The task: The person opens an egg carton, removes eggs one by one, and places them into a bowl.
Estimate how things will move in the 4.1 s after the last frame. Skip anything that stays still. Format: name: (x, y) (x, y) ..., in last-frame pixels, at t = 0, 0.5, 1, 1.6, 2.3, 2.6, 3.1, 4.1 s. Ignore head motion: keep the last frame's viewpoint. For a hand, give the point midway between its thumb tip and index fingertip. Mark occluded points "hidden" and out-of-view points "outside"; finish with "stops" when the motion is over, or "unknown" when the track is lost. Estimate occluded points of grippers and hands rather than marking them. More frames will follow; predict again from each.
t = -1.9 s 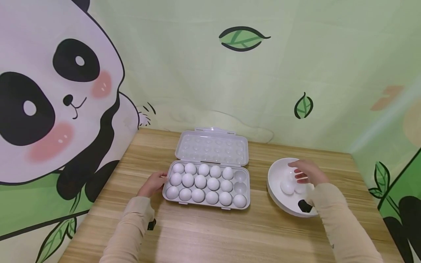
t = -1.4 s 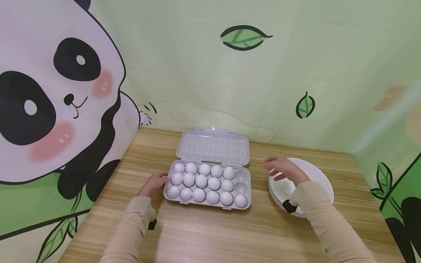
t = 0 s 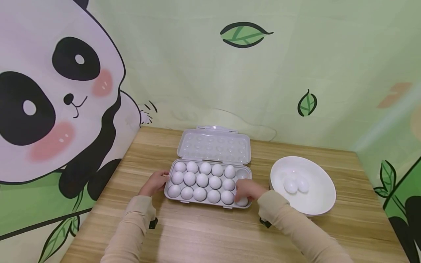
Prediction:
white egg: (241, 201) (242, 201) (244, 190) (265, 173) (294, 179) (301, 186) (305, 194) (303, 198)
right hand: (235, 193) (233, 193) (238, 181) (258, 165) (283, 172) (289, 178) (294, 186) (293, 190)

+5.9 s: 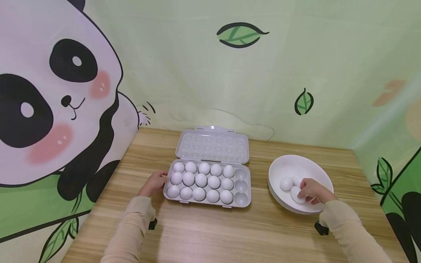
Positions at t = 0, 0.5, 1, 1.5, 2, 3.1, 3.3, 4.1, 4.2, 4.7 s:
white egg: (226, 197) (226, 197) (226, 197) (226, 197) (226, 196) (230, 185) (235, 179) (259, 166) (263, 165) (284, 166)
right hand: (291, 190) (284, 175) (250, 172) (228, 187) (222, 192) (225, 181) (230, 174) (254, 160) (258, 159) (277, 160)

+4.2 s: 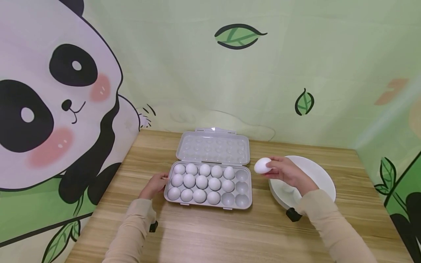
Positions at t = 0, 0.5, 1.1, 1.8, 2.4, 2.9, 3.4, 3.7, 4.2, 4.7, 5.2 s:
white egg: (263, 166) (285, 167) (301, 177) (310, 187) (313, 191) (314, 193) (313, 194) (313, 194) (312, 194) (308, 194) (307, 193)
right hand: (258, 160) (278, 161) (290, 170) (298, 180) (302, 185) (302, 187) (303, 188) (302, 188) (301, 187) (298, 187) (298, 180)

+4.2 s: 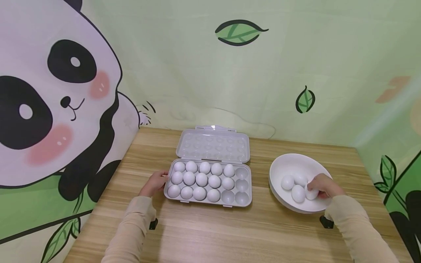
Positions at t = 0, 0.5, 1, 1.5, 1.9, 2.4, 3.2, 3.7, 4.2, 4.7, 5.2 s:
white egg: (228, 183) (228, 183) (228, 183) (228, 183) (228, 183) (228, 183) (227, 182) (228, 182) (229, 175) (240, 164) (264, 156)
right hand: (301, 185) (298, 185) (298, 178) (273, 163) (247, 167) (229, 176) (223, 180) (223, 177) (225, 172) (235, 159) (258, 151)

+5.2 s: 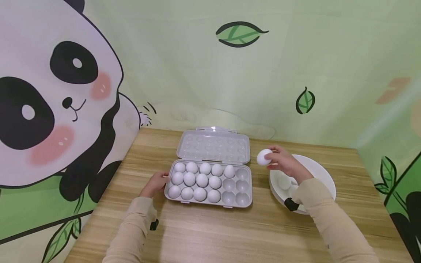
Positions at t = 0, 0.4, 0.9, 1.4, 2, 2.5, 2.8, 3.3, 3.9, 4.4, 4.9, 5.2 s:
white egg: (264, 157) (281, 161) (298, 167) (307, 170) (310, 173) (310, 175) (310, 176) (310, 178) (307, 180) (306, 180) stops
right hand: (258, 152) (273, 155) (287, 162) (295, 164) (299, 168) (300, 172) (300, 172) (300, 174) (298, 175) (295, 176) stops

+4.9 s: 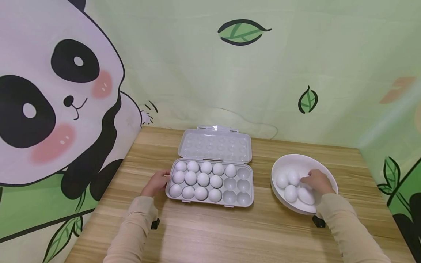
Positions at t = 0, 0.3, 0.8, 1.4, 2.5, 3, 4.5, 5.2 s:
white egg: (231, 171) (231, 171) (231, 171) (231, 171) (231, 170) (230, 171) (240, 153) (270, 147)
right hand: (296, 176) (297, 176) (294, 165) (254, 156) (226, 167) (226, 168) (235, 149) (263, 143)

